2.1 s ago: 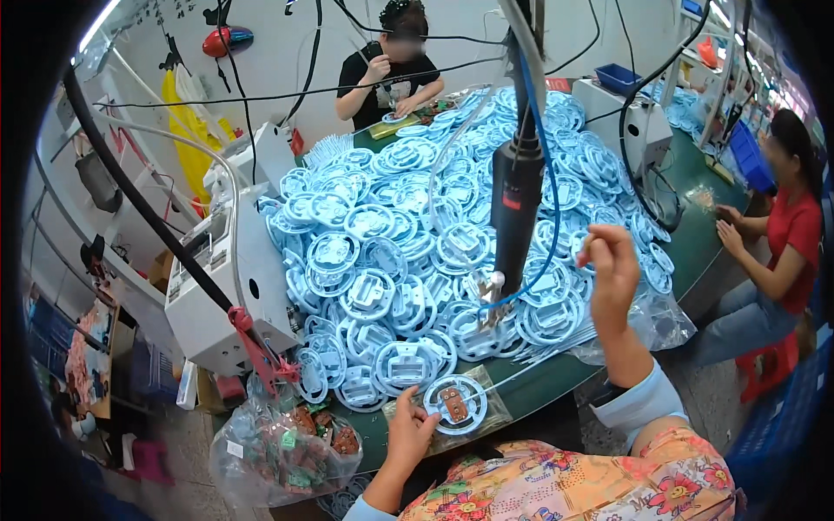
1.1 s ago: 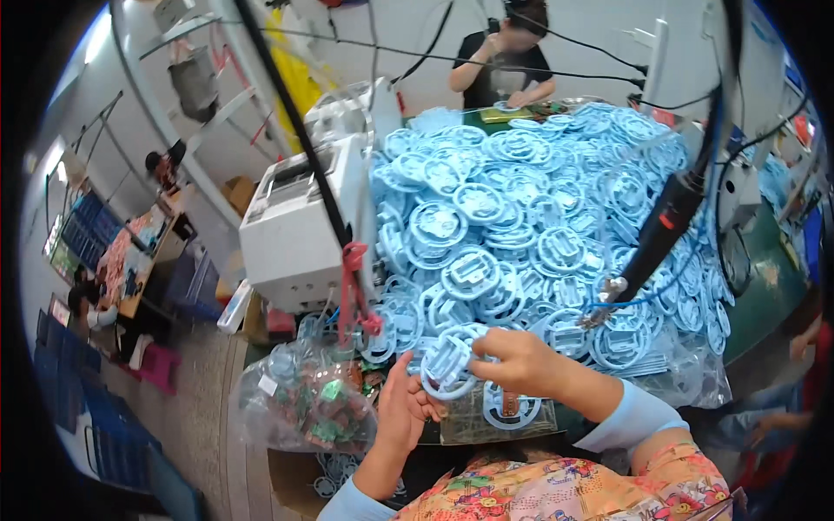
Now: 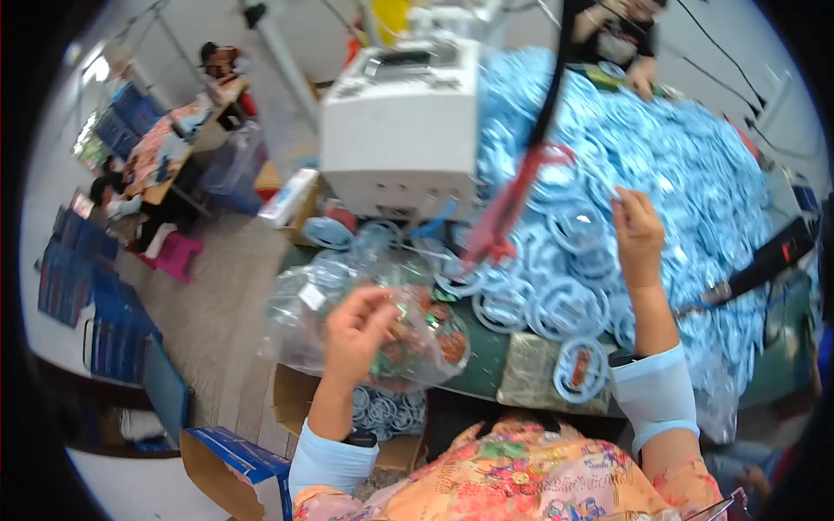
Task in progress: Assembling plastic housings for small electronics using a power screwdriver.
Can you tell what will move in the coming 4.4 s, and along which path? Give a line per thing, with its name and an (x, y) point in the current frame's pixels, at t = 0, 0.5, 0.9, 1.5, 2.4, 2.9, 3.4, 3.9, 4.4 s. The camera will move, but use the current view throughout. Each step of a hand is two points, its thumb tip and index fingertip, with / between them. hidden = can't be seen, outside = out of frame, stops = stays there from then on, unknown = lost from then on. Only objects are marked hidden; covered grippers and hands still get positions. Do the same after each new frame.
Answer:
black power screwdriver: (769, 260) (769, 260) (769, 260) (769, 260) (769, 260) (769, 260) (769, 260) (784, 257) (792, 272)
light blue round housing base: (580, 370) (573, 374) (572, 378) (574, 375) (573, 374) (573, 373) (603, 366) (576, 374) (575, 378)
light blue round housing cover: hidden (584, 364) (578, 369) (571, 369) (569, 370) (565, 369) (580, 377) hidden hidden
thin light blue plastic rod: (639, 376) (639, 376) (639, 376) (641, 374) (637, 373) (635, 369) (653, 388) (620, 391) (622, 397)
left hand: (385, 310)/(385, 294) (548, 370)/(543, 352) (544, 373)/(543, 352) (539, 371)/(544, 354) (546, 375)/(545, 358) (550, 362)/(549, 354) (549, 369)/(558, 357) (536, 384)/(548, 373) (548, 404)/(557, 348)
right hand: (614, 207)/(615, 192) (574, 403)/(587, 366) (574, 409)/(577, 342) (559, 412)/(577, 348) (551, 411)/(566, 352) (551, 405)/(565, 353) (738, 296)/(743, 274) (761, 266)/(760, 218) (769, 263)/(781, 210)

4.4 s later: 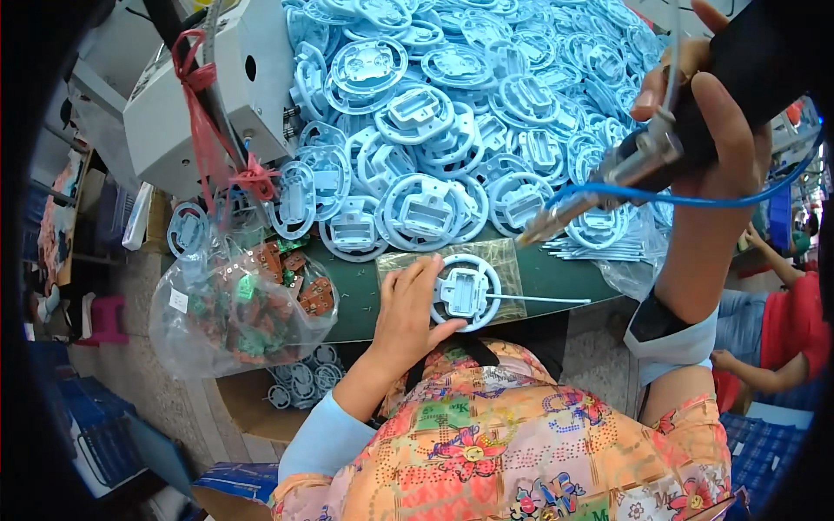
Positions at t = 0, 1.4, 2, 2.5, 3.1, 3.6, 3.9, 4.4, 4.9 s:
black power screwdriver: (736, 91) (546, 118) (642, 84) (520, 106) (711, 136) (648, 140) (691, 129) (631, 129) (639, 133)
thin light blue plastic rod: (540, 300) (531, 304) (530, 305) (527, 304) (537, 307) (552, 298) (552, 293) (549, 282) (552, 284)
left hand: (457, 325)/(437, 261) (456, 324)/(436, 279) (457, 327)/(425, 254) (460, 326)/(433, 270) (466, 332)/(450, 270) (474, 325)/(480, 268) (483, 318)/(481, 253) (481, 313)/(481, 255) (481, 312)/(475, 253)
right hand: (689, 72)/(688, 13) (445, 174)/(454, 85) (513, 25)/outside (415, 181)/(424, 95) (626, 136)/(621, 51) (579, 153)/(598, 96) (639, 107)/(663, 60) (550, 144)/(577, 124) (577, 157)/(600, 104)

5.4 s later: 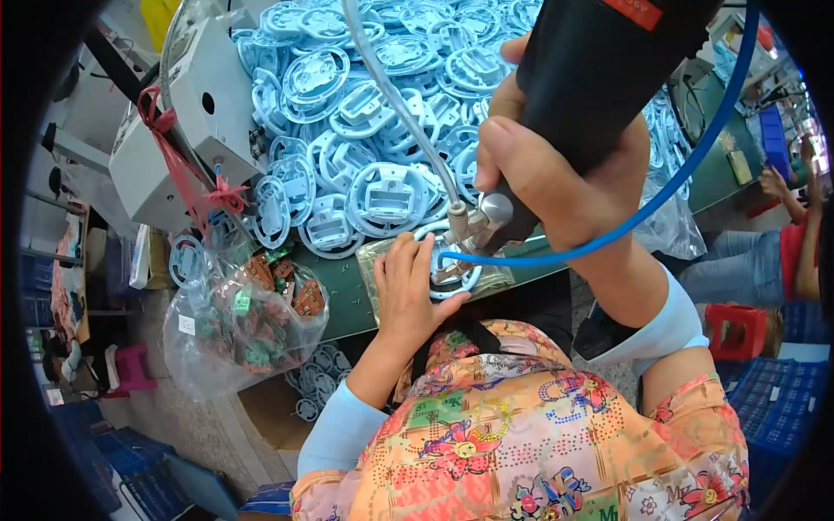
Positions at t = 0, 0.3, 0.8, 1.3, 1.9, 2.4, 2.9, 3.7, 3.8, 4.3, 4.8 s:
black power screwdriver: (593, 91) (622, 63) (598, 81) (588, 80) (618, 77) (611, 85) (560, 78) (566, 109) (564, 111) (676, 69) (606, 68)
thin light blue plastic rod: (523, 242) (525, 240) hidden hidden hidden hidden hidden hidden hidden (507, 234) (527, 241)
left hand: (458, 297)/(431, 238) (459, 296)/(433, 237) (457, 292)/(437, 245) (460, 293)/(434, 234) (468, 271)/(465, 247) (463, 295)/(447, 236) (459, 295)/(437, 243) (462, 296)/(432, 237) (467, 294)/(437, 238) (469, 291)/(455, 234) (476, 286)/(486, 261)
right hand: (497, 127)/(507, 50) (536, 83)/(553, 26) (503, 108)/(513, 34) (495, 117)/(509, 49) (526, 103)/(536, 21) (516, 119)/(528, 43) (482, 145)/(491, 61) (449, 191)/(459, 103) (440, 202)/(448, 119) (608, 65)/(616, 12) (539, 87)/(547, 35)

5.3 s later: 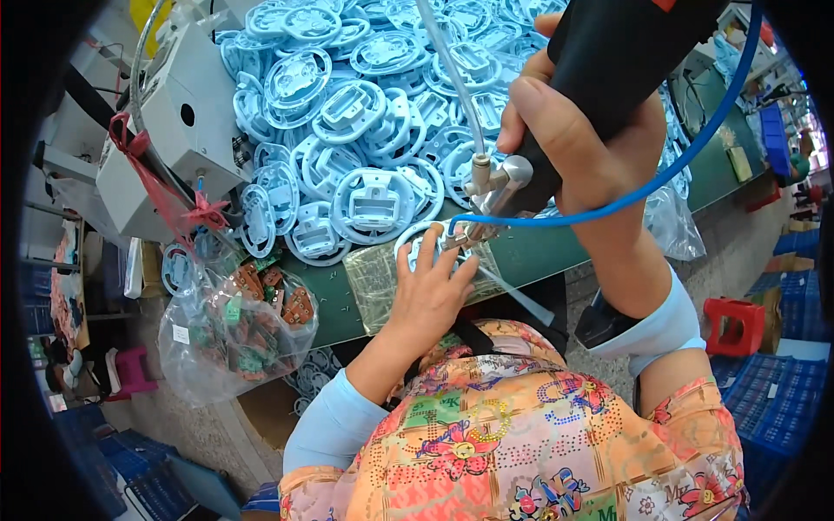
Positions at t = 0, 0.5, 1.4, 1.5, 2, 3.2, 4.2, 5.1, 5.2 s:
black power screwdriver: (610, 65) (565, 83) (587, 21) stops
light blue round housing base: (431, 254) (431, 253) (413, 267) (416, 267) (421, 243) hidden hidden hidden hidden
thin light blue plastic rod: (511, 292) (506, 310) (510, 330) (514, 334) (373, 181) hidden hidden hidden hidden
light blue round housing base: (469, 173) (469, 173) (469, 173) (469, 173) (469, 173) (465, 206) (460, 254) (443, 265) (442, 265)
small brown circuit board: hidden hidden hidden hidden hidden (303, 305) (365, 288) (388, 290) (392, 289)
left hand: (467, 289)/(474, 260) (465, 287)/(470, 269) (407, 296)/(391, 257) (411, 294)/(396, 256) (430, 272)/(400, 240) (305, 318)/(297, 307) (362, 287)/(345, 280) (384, 300)/(387, 286) (388, 296)/(390, 282)
right hand: (519, 91)/(540, 35) (487, 130)/(511, 67) (531, 223)/(545, 210) (464, 278)/(485, 258) (466, 271)/(468, 244) (494, 219)/(495, 192) (497, 268)/(483, 251) (490, 279)/(473, 267) (489, 280)/(472, 268)

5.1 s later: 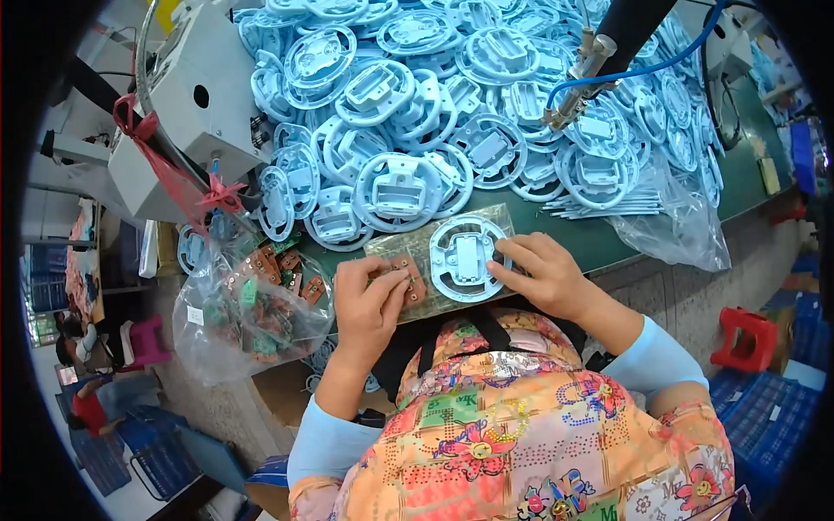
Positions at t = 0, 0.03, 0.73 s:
small brown circuit board: (410, 280) (415, 279) (462, 266)
left hand: (406, 290)/(409, 276) (410, 286)/(413, 272) (456, 272)/(462, 259)

